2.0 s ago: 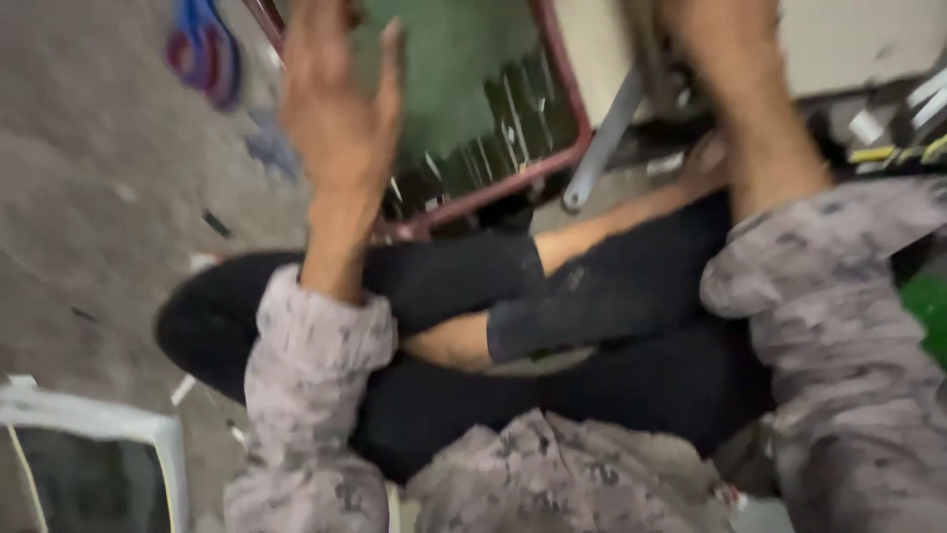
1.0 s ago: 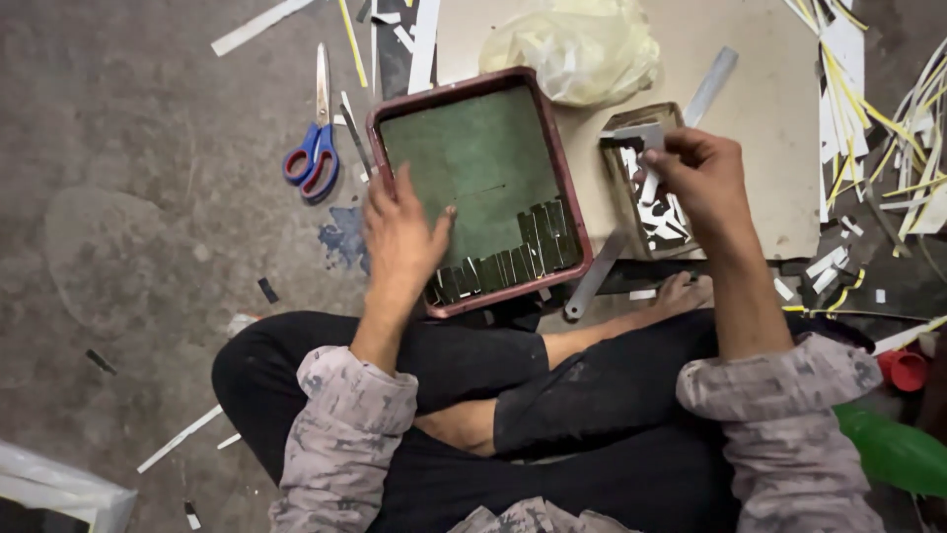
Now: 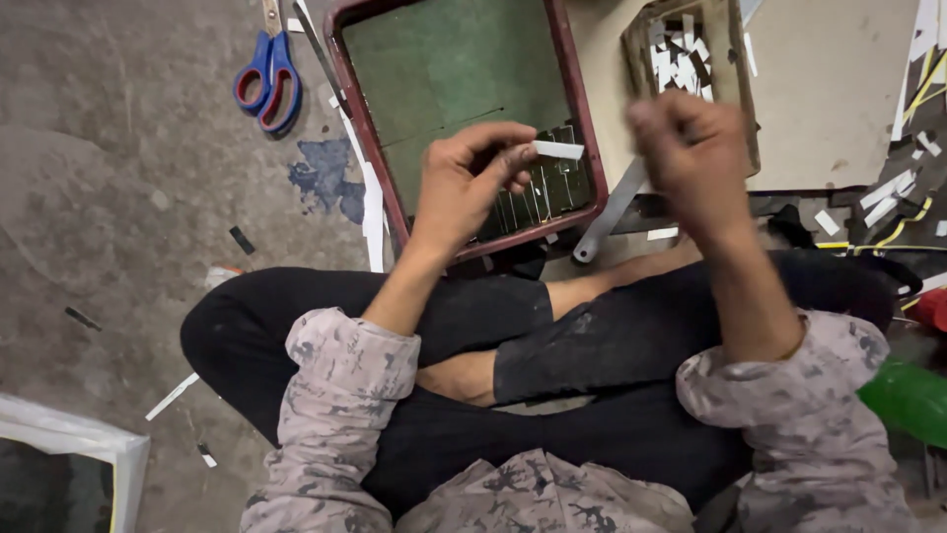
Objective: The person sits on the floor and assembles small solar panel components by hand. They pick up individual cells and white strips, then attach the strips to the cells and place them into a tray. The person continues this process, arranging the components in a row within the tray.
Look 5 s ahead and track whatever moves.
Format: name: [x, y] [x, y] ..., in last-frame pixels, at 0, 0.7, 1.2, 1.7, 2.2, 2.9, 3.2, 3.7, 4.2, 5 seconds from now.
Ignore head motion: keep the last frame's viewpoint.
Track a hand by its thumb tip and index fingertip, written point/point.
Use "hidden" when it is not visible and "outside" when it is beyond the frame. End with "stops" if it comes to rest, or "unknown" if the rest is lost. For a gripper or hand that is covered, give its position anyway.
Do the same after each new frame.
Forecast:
bunch of black and white strips: [616, 166] [640, 147] [644, 144] [630, 145] [623, 156] [609, 160] [588, 169] [597, 162] [599, 172] [600, 170]
small dark strip with white backing: [558, 150] [571, 147] [581, 139] [572, 135] [570, 157] [557, 149] [535, 157] [540, 154] [535, 169] [532, 162]
small dark strip: hidden hidden hidden hidden [511, 124] [519, 157] hidden hidden hidden hidden
left hand: [524, 150]/[531, 134] [493, 132]/[500, 114] [494, 129]/[485, 123] [514, 154]/[502, 140] [499, 129]/[498, 126] [502, 150]/[497, 143] [494, 138]/[498, 140] [512, 154]/[515, 143] [426, 108]/[426, 88] [518, 159]/[523, 132]
right hand: [643, 109]/[648, 139] [586, 158]/[587, 151] [588, 150]/[591, 141] [583, 145]/[584, 135] [573, 165]/[566, 157] [562, 160]/[555, 147] [550, 163]/[544, 158] [553, 164]/[548, 156] [559, 167]/[545, 158] [554, 160]/[541, 158]

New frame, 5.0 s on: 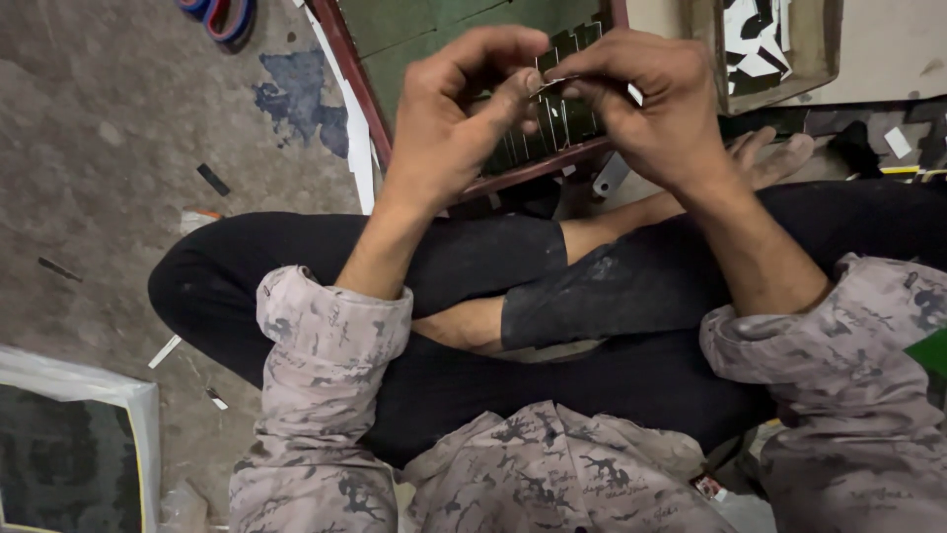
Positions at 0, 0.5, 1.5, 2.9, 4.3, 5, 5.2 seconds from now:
left hand: [533, 79]/[540, 41] [199, 41]/outside [539, 59]/[529, 29] [538, 71]/[522, 32] [497, 72]/[483, 40] [488, 82]/[472, 58] [496, 79]/[472, 43]
right hand: [578, 80]/[562, 78] [609, 38]/[605, 48] [613, 48]/[601, 45] [689, 36]/[579, 51] [591, 76]/[589, 79] [618, 37]/[628, 58] [663, 35]/[620, 109]

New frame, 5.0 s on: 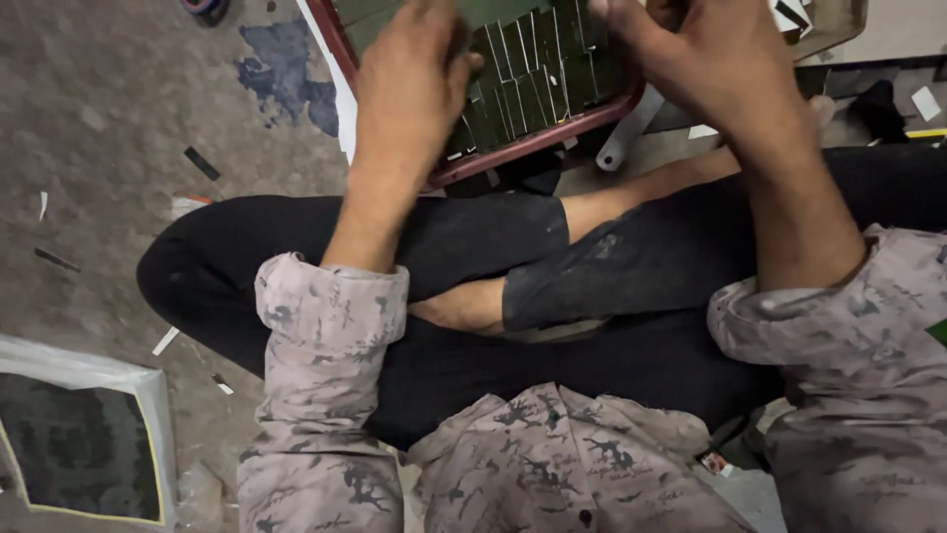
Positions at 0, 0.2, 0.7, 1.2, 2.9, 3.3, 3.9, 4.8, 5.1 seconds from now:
red tray with green inside: [496, 44] [496, 44] [496, 44] [496, 44] [496, 44] [490, 61] [540, 42] stops
bunch of black and white strips: hidden [624, 72] hidden hidden hidden hidden [609, 119] [626, 93] [632, 84]
left hand: [473, 56]/[453, 31] [477, 52]/[448, 13] [526, 82]/[527, 47] [453, 64]/[455, 52] [460, 69]/[442, 46] [345, 29]/[330, 5] [577, 124]/[596, 76] [479, 42]/[471, 27] [483, 32]/[464, 4]
right hand: outside/[622, 23] outside/[614, 80] [552, 111]/[548, 110] outside/[654, 42] [651, 5]/[669, 32] [625, 6]/[642, 8] [657, 11]/[577, 21] [596, 16]/[579, 35] outside/[572, 45]

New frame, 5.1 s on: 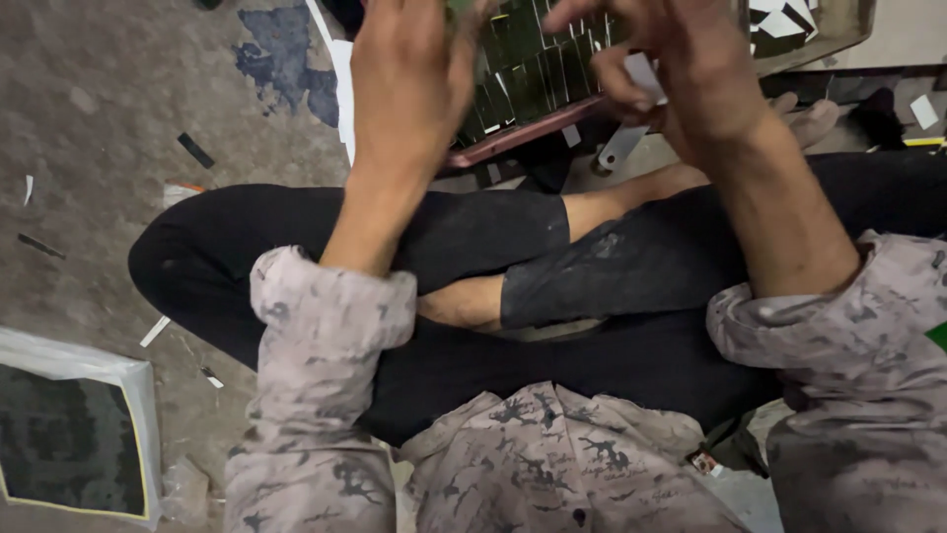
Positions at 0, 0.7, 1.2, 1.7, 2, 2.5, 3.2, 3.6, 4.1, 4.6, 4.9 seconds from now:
small dark strip with white backing: hidden [548, 76] [541, 65] [555, 56] [566, 67] [552, 76] [568, 70] [569, 84] hidden hidden hidden
left hand: [488, 19]/outside [532, 62]/[534, 44] [542, 68]/[546, 15] [536, 56]/[531, 27] [560, 67]/[549, 44] [551, 64]/[551, 38] [565, 110]/[587, 80] [555, 121]/[579, 108] [535, 68]/[541, 12] [633, 110]/[622, 59] [537, 51]/[542, 40]
right hand: outside/[581, 35] [569, 86]/[561, 71] [565, 65]/[559, 61] [578, 43]/[574, 44] [585, 48]/[585, 59] [571, 63]/[572, 56] [585, 58]/[577, 70] [583, 62]/[576, 75] [667, 33]/[636, 31] [661, 57]/outside [574, 79]/[553, 44]

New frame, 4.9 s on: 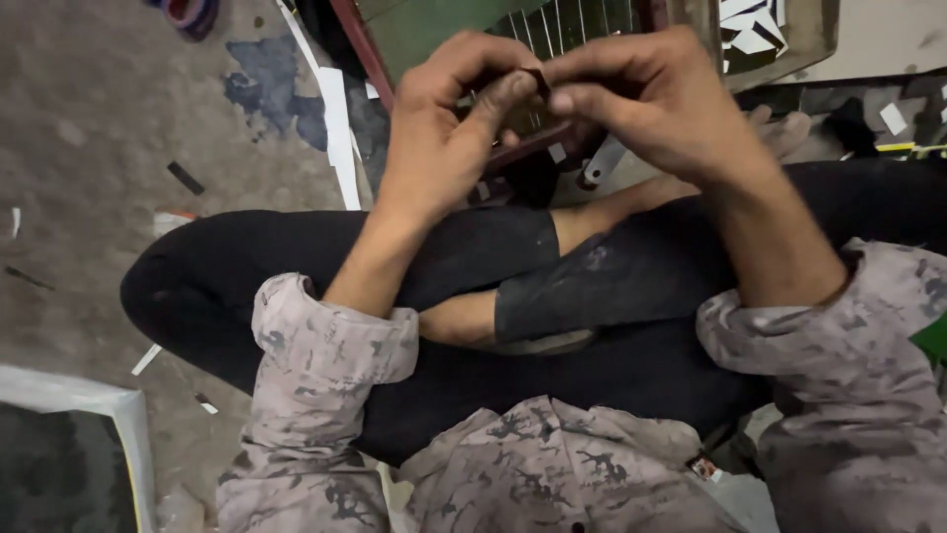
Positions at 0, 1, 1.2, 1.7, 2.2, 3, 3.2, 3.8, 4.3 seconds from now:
small dark strip with white backing: hidden hidden hidden hidden hidden [518, 63] [532, 102] [558, 55] [558, 42]
left hand: [523, 77]/[528, 66] [448, 58]/[442, 35] [445, 45]/[424, 17] [429, 42]/outside [458, 46]/outside [480, 74]/[489, 50] [470, 89]/[509, 60] [458, 40]/[461, 40] [458, 37]/[435, 18]

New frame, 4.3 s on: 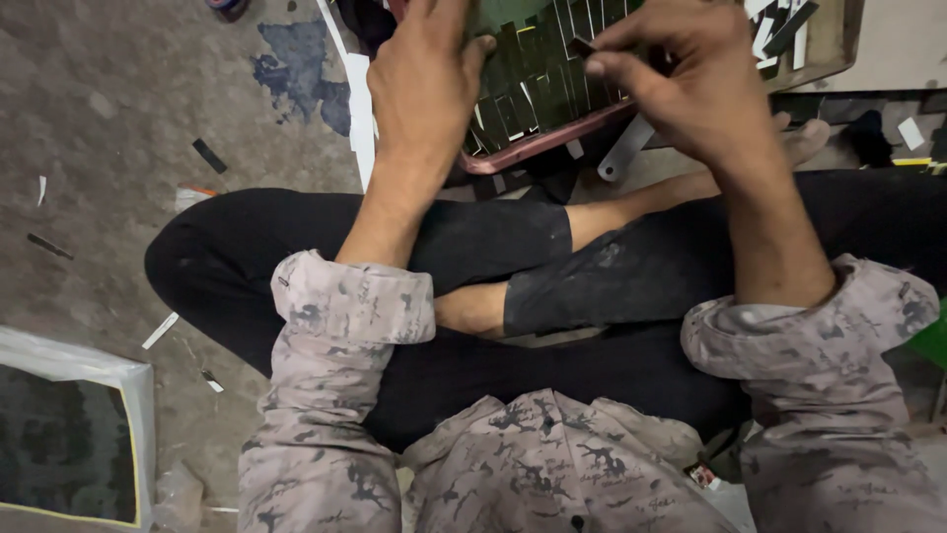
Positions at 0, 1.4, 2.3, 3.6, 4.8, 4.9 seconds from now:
left hand: [485, 34]/[463, 13] [589, 104]/[593, 70] [549, 86]/[548, 64] [464, 53]/[461, 36] [529, 84]/[560, 55] [543, 70]/[555, 47]
right hand: [603, 60]/[601, 56] [649, 31]/[563, 5] [571, 97]/[570, 91] [553, 118]/[551, 111] [615, 83]/[579, 89] [588, 99]/[583, 103]

